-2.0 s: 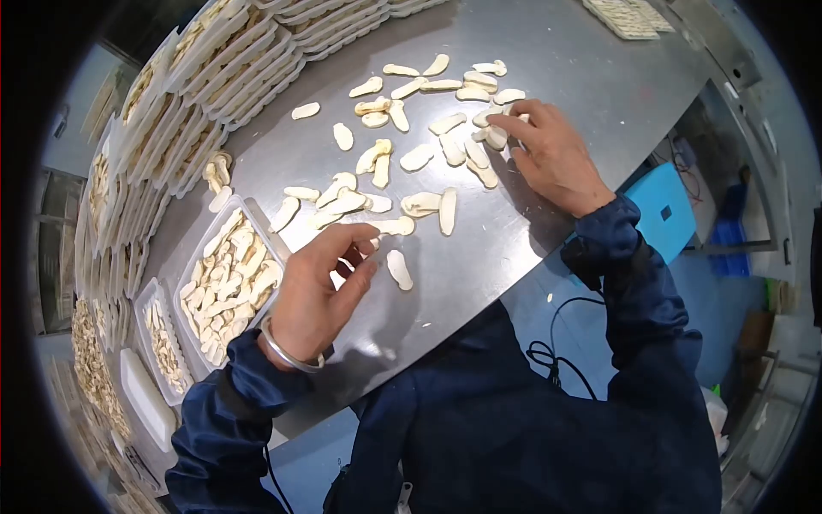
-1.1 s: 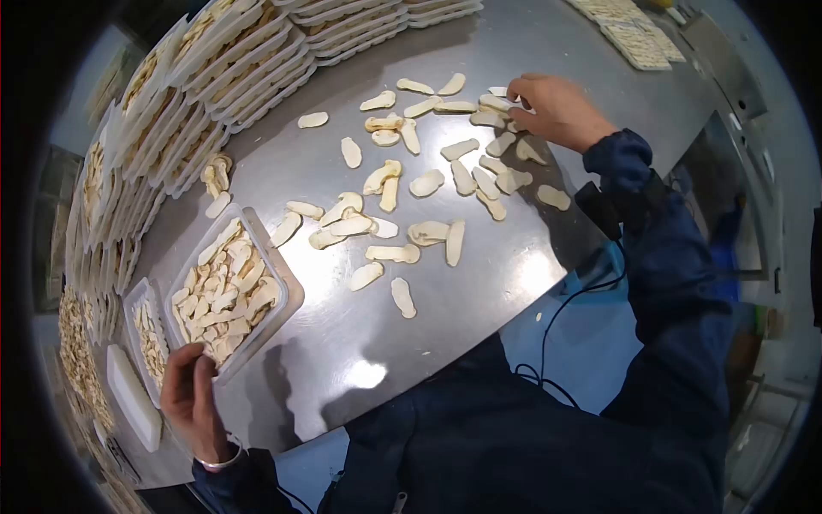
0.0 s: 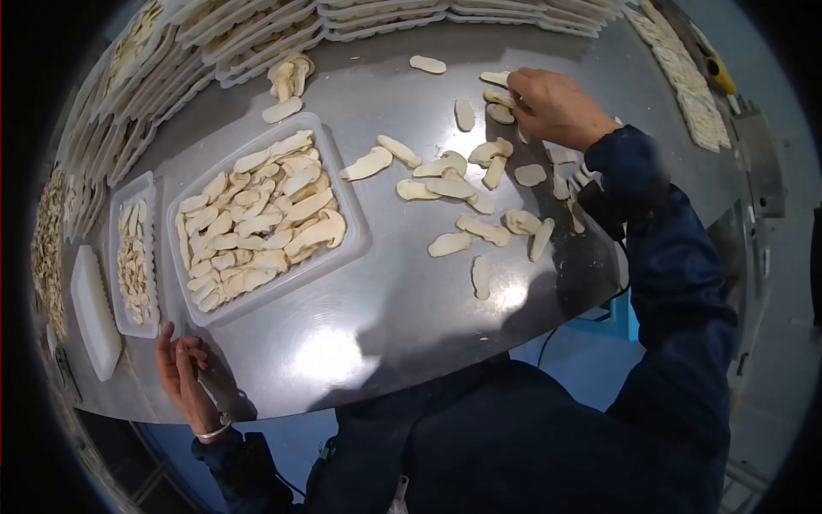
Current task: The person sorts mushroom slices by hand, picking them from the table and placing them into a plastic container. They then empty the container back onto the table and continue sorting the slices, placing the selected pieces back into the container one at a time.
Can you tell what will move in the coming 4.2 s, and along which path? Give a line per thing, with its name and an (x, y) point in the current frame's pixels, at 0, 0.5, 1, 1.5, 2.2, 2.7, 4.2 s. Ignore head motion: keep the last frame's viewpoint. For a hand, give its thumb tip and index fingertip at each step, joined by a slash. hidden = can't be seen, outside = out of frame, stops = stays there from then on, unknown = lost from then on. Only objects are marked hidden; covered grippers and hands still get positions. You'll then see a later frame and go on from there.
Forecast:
large clear plastic container of mushroom slices: (261, 221) (261, 221) (261, 227) (278, 263) (296, 299) (305, 298) (372, 303)
pale oblong mushroom slice: (448, 244) (448, 244) (448, 244) (448, 244) (446, 255) (488, 207) (233, 318)
tan-edged mushroom slice: (501, 99) (476, 83) stops
left hand: (178, 344)/(173, 322) (183, 335)/(176, 312) (185, 308)/(182, 283) (205, 350)/(195, 323) (208, 355)/(201, 326) (222, 352)/(209, 318) (293, 371)/(269, 324)
right hand: (522, 105)/(525, 95) (511, 71)/(514, 60) (533, 225)/(529, 214) (509, 243)/(500, 225) (486, 260)/(471, 242) (518, 224)/(519, 203) (281, 276)/(253, 264)

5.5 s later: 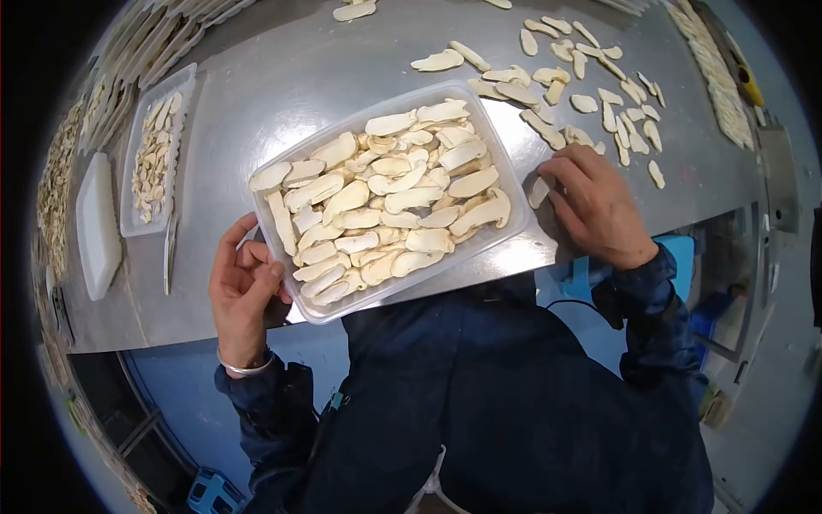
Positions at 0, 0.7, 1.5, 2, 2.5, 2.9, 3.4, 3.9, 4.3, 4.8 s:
white elongated mushroom slice: (539, 191) (413, 157) (294, 180) (297, 169) stops
wide oval mushroom slice: (583, 103) (583, 103) (583, 103) (583, 103) (583, 103) (583, 103) (582, 106) (583, 115) (574, 107) (318, 178)
right hand: (559, 193)/(553, 175) (445, 167)/(449, 145) (324, 179)/(316, 158) (330, 170)/(318, 147) (581, 61)/(584, 60) (626, 135)/(626, 132) (604, 115)/(590, 99) (600, 119)/(590, 102) (584, 120)/(591, 103) (349, 183)/(332, 164)

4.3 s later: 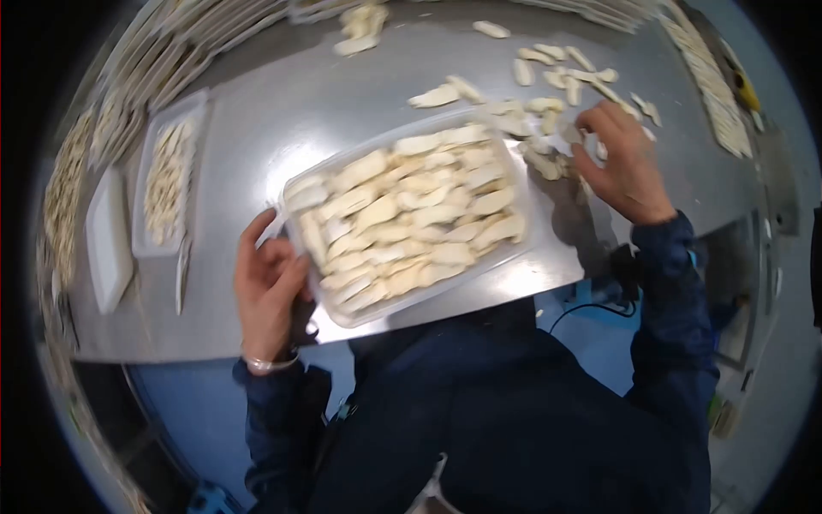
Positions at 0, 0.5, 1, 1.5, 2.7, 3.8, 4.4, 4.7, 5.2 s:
wide oval mushroom slice: (569, 135) (328, 213) (322, 208) stops
short pale mushroom slice: (523, 72) (523, 72) (523, 72) (523, 72) (519, 75) (350, 220) (333, 216) stops
left hand: (305, 257)/(276, 211) (326, 255)/(300, 205) unknown
right hand: (578, 147)/(584, 130) (356, 219)/(340, 202) (341, 213)/(332, 197) (552, 51)/(551, 42) (525, 81)/(537, 70) (372, 229)/(364, 206) (352, 222)/(342, 203) (557, 88)/(563, 69) (639, 120)/(635, 117)

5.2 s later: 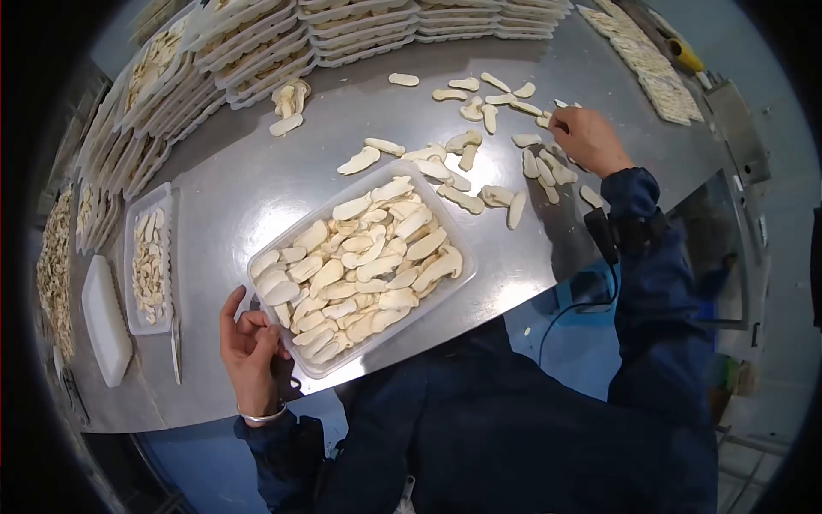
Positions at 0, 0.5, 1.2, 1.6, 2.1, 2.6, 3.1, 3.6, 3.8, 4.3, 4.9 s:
tan-edged mushroom slice: (450, 94) (450, 94) (454, 90) (354, 238) (286, 303) stops
flat oblong mushroom slice: (403, 80) (403, 80) (403, 80) (403, 80) (403, 80) (403, 80) (408, 77) (349, 143) (309, 303) (292, 318) (293, 322)
right hand: (558, 128)/(555, 127) (502, 88)/(498, 85) (467, 94)/(473, 86) (376, 240)/(369, 225) (302, 307)/(294, 299) (325, 238)/(308, 216) (421, 79)/(423, 69) (370, 153)/(367, 132) (336, 303)/(314, 291) (307, 317)/(302, 309) (576, 104)/(574, 101)

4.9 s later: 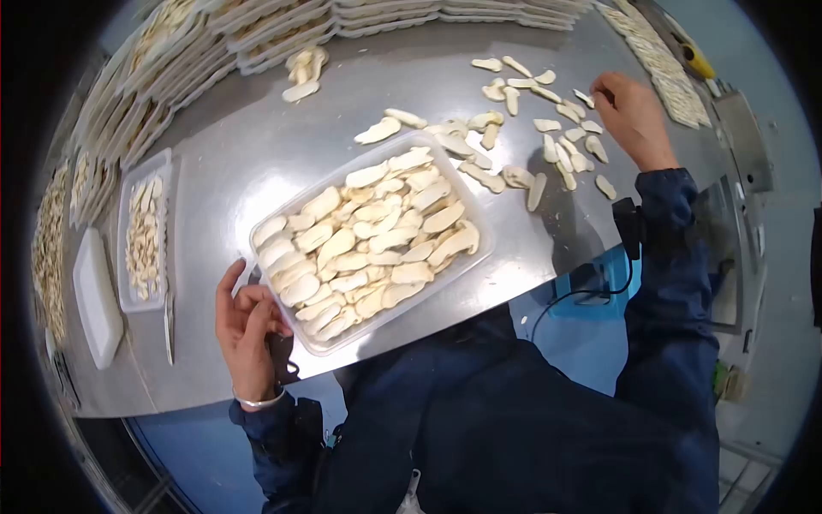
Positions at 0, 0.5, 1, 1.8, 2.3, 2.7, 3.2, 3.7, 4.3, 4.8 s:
small cream mushroom slice: (550, 148) (550, 148) (550, 148) (550, 148) (555, 162) (559, 170) (430, 219) (301, 303) stops
small cream mushroom slice: hidden hidden hidden hidden hidden hidden hidden hidden (529, 188) (549, 181)
left hand: (266, 296)/(244, 261) (256, 310)/(235, 275) (268, 317)/(239, 276) (273, 308)/(244, 270) (274, 307)/(245, 268) (275, 308)/(246, 267) (268, 304)/(248, 268) stops
right hand: (599, 93)/(597, 90) (597, 118)/(595, 118) (597, 144)/(598, 140) (565, 162)/(576, 164) (571, 167)/(568, 157) (574, 177)/(576, 164) (455, 230)/(455, 209) (320, 306)/(306, 295) (557, 153)/(556, 146) (567, 190)/(563, 181)

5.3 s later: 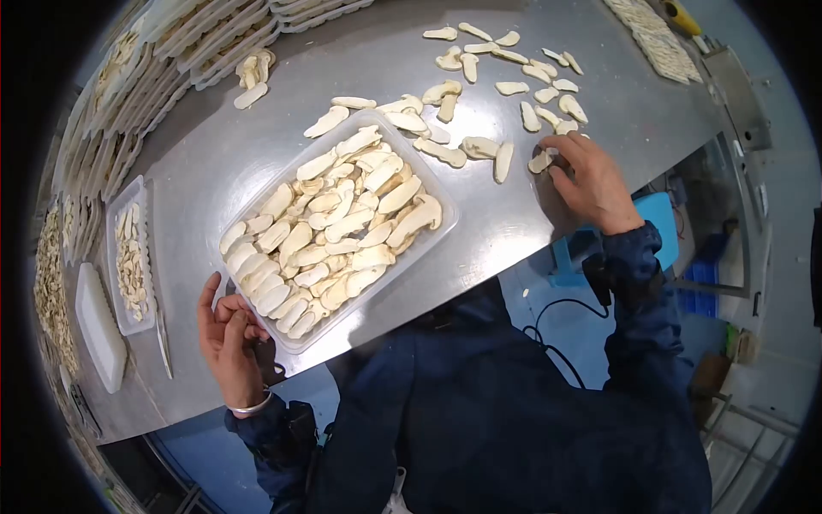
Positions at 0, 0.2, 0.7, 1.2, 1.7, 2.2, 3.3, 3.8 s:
small cream mushroom slice: (541, 161) (541, 159) (469, 158) (272, 315) stops
right hand: (558, 168)/(550, 152) (557, 166)/(555, 151) (494, 179)/(495, 161) (293, 314)/(278, 309) (299, 287)/(283, 283) (619, 130)/(617, 127) (611, 100)/(609, 91) (564, 56)/(561, 51)

